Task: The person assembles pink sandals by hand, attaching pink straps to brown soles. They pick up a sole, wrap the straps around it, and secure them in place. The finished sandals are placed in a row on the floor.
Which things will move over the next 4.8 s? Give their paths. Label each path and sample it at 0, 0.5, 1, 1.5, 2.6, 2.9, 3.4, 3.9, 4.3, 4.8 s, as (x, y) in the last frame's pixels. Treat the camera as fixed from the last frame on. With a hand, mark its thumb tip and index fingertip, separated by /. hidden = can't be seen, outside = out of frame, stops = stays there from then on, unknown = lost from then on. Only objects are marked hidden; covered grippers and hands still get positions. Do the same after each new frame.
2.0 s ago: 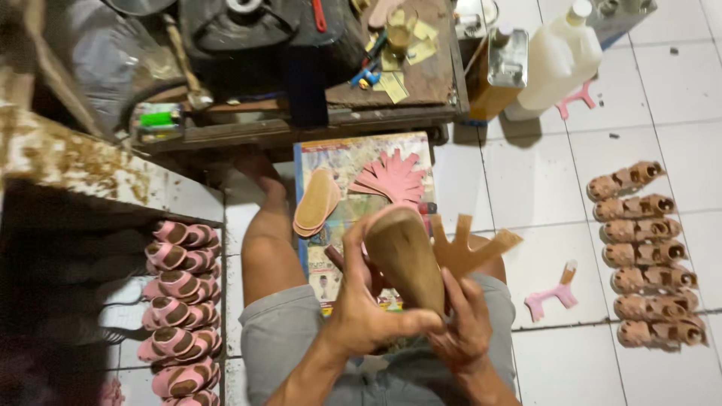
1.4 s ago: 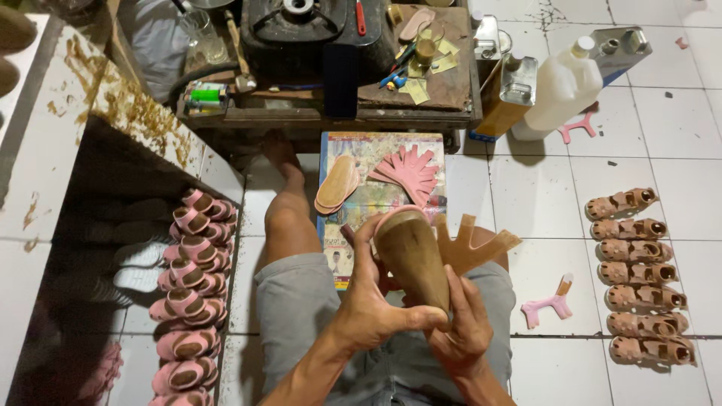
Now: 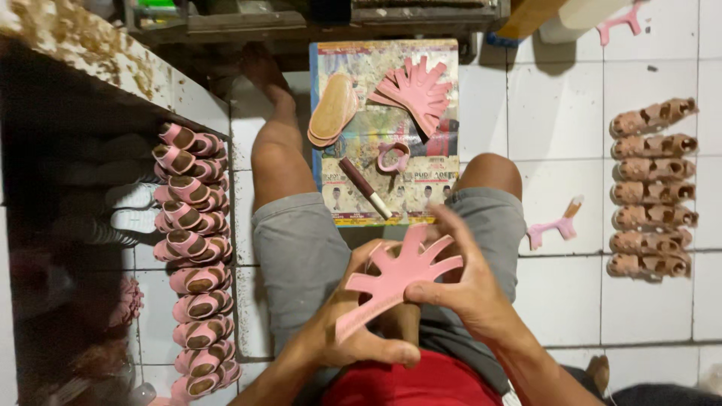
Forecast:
wooden shoe last with brown sole: (397, 316) (394, 377) (384, 374) (377, 357) (374, 368) (378, 394) (368, 403) (364, 400) outside (347, 399)
pink fan-shaped toe strap piece: (400, 274) (395, 331) (381, 336) (378, 324) (375, 336) (370, 357) (350, 366) (348, 367) (342, 380) outside
left hand: (408, 357)/(415, 276) (393, 393)/(399, 315) (378, 379)/(392, 323) (373, 342)/(373, 310) (365, 361)/(368, 323) (365, 384)/(359, 333) (339, 392)/(343, 341) (336, 389)/(336, 344) outside/(331, 359) (374, 397)/(338, 339)
right hand: (412, 294)/(422, 221) (406, 344)/(396, 316) (387, 349)/(379, 321) (389, 343)/(381, 317) (381, 356)/(373, 328) (397, 373)/(379, 328) (395, 362)/(392, 364) (392, 360)/(386, 366) (388, 369)/(383, 369) (383, 401)/(320, 322)

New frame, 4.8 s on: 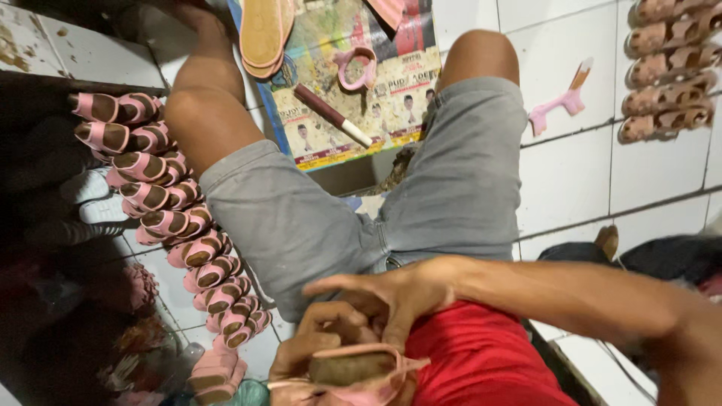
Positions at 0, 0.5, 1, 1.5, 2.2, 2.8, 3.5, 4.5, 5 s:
wooden shoe last with brown sole: (353, 370) (385, 367) (415, 357) (384, 315) (418, 331) (442, 352) (381, 367) (383, 391) (383, 387)
pink fan-shaped toe strap piece: (367, 394) (377, 320) (426, 311) (381, 263) (424, 285) (453, 358) (368, 331) (392, 361) (393, 359)
left hand: (380, 367)/(326, 317) (364, 364)/(369, 289) (383, 341)/(378, 332) (338, 284)/(357, 275) (370, 301)/(379, 299) (399, 350)/(414, 251) (368, 335)/(354, 296) (385, 382)/(371, 333) (391, 374)/(375, 326)
right hand: (392, 359)/(310, 288) (396, 343)/(374, 304) (446, 329)/(415, 285) (394, 279)/(375, 243) (452, 291)/(414, 253) (502, 337)/(452, 310) (385, 328)/(344, 261) (386, 301)/(381, 288) (403, 313)/(386, 311)

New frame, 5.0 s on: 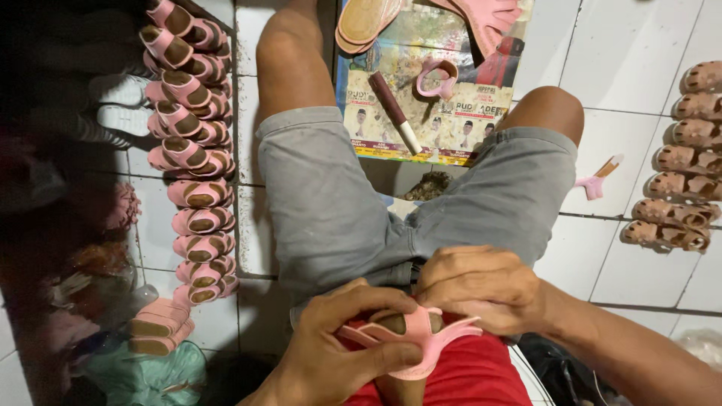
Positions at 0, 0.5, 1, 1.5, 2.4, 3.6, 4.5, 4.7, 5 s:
wooden shoe last with brown sole: (403, 367) (416, 385) (403, 365) (382, 357) (391, 358) (417, 364) (428, 367) (414, 368) (412, 373)
pink fan-shaped toe strap piece: (420, 344) (426, 378) (422, 368) (371, 335) (391, 343) (439, 346) (444, 368) (426, 348) (424, 358)
left hand: (412, 358)/(407, 310) (416, 389)/(411, 361) (409, 389)/(396, 336) (350, 348)/(358, 301) (382, 356)/(379, 310) (425, 367)/(392, 277) (414, 339)/(464, 271) (402, 329)/(412, 294) (407, 342)/(400, 334)
right hand: (443, 305)/(427, 298) (451, 388)/(442, 359) (450, 354)/(431, 338) (407, 306)/(401, 299) (433, 316)/(388, 262) (469, 359)/(456, 252) (480, 369)/(451, 302) (458, 357)/(453, 252) (453, 373)/(453, 256)

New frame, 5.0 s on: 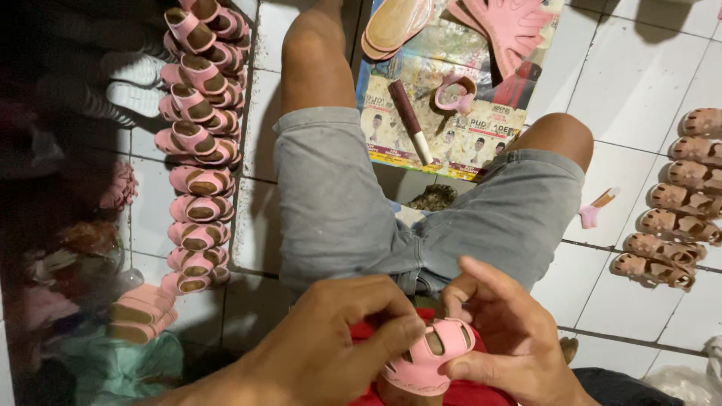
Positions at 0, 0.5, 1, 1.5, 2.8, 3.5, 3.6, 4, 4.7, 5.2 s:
wooden shoe last with brown sole: (417, 372) (431, 386) (407, 205) (359, 171) (411, 159) (450, 177) (452, 181) (450, 182) (434, 199) (455, 158)
pink fan-shaped toe strap piece: (431, 359) (442, 386) (393, 161) (338, 132) (381, 130) (422, 155) (424, 160) (419, 161) (401, 177) (432, 125)
pink looped ankle strap: (455, 95) (455, 95) (455, 95) (455, 95) (434, 180) (453, 192) (456, 192) (452, 197) (442, 203) (454, 177)
left hand: (418, 340)/(409, 332) (420, 341)/(453, 309) (401, 181)/(394, 152) (329, 143)/(366, 139) (386, 145)/(395, 130) (458, 195)/(446, 155) (460, 200)/(445, 161) (435, 190)/(427, 153) (433, 217)/(432, 191) (464, 197)/(440, 170)
right hand: (457, 376)/(465, 260) (466, 400)/(495, 276) (434, 268)/(453, 215) (426, 172)/(421, 135) (477, 198)/(475, 170) (450, 228)/(490, 190) (451, 230)/(492, 192) (458, 221)/(488, 183) (437, 246)/(477, 213) (486, 191)/(487, 168)

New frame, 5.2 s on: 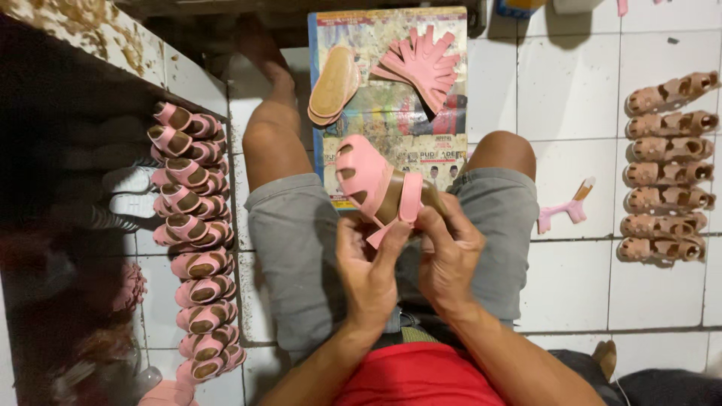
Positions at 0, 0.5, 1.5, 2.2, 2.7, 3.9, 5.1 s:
wooden shoe last with brown sole: (389, 194) (383, 179) (293, 225) (287, 225) (310, 255) (331, 213) (319, 220)
pink fan-shaped toe strap piece: (362, 173) (393, 158) hidden hidden hidden (316, 183) hidden
pink looped ankle strap: (406, 209) (385, 218) (299, 227) (300, 230) (319, 246) (333, 224) (315, 237)
left hand: (401, 225)/(379, 207) (371, 228)/(355, 215) (296, 225)/(288, 217) (304, 234)/(293, 227) (310, 275)/(309, 248) (290, 266)/(331, 236) (316, 249)/(297, 243)
right hand: (425, 215)/(423, 195) (400, 223)/(396, 217) (292, 195)/(290, 199) (295, 223)/(289, 205) (318, 275)/(316, 231) (316, 177)/(310, 183) (339, 222)/(324, 182)

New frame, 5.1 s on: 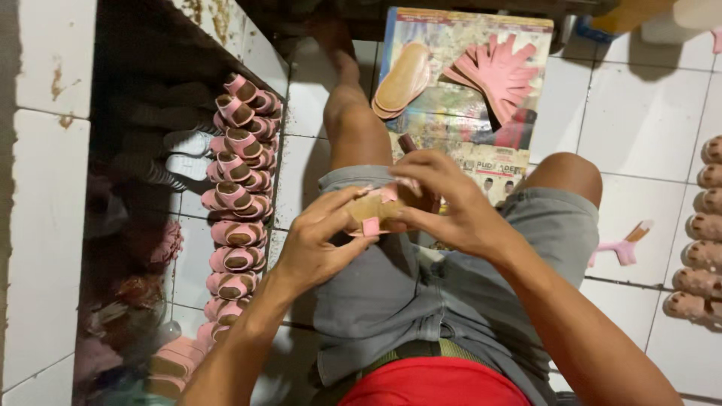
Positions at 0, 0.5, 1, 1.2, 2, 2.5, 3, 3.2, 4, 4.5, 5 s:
wooden shoe last with brown sole: (379, 210) (381, 215) (373, 225) (396, 202) (444, 213) (449, 272) (449, 304) (449, 308) (426, 274) (349, 185) (359, 181)
pink fan-shaped toe strap piece: hidden hidden hidden (423, 177) (447, 177) (450, 236) (447, 270) (450, 277) (425, 230) (340, 151) (358, 146)
pink looped ankle strap: (370, 226) (371, 227) (373, 227) (374, 215) (441, 247) (449, 302) (449, 335) (449, 340) (426, 305) (351, 210) (359, 207)
maroon tool with white tip: (407, 144) (407, 144) (407, 144) (407, 144) (407, 144) (407, 144) (407, 144) (407, 144) (407, 144) (422, 134) (392, 188)
left hand: (369, 238)/(352, 228) (369, 241)/(349, 232) (372, 247)/(365, 225) (383, 240)/(360, 213) (444, 247)/(426, 195) (445, 276)/(440, 239) (435, 285)/(437, 258) (437, 287)/(449, 282) (398, 235)/(432, 226) (338, 147)/(353, 142) (365, 148)/(374, 144)
right hand: (399, 215)/(393, 173) (371, 200)/(370, 193) (400, 248)/(373, 229) (439, 199)/(430, 167) (454, 241)/(447, 205) (471, 262)/(452, 232) (471, 270)/(439, 258) (473, 289)/(449, 269) (463, 231)/(438, 219) (433, 153)/(422, 134) (419, 214)/(405, 188)

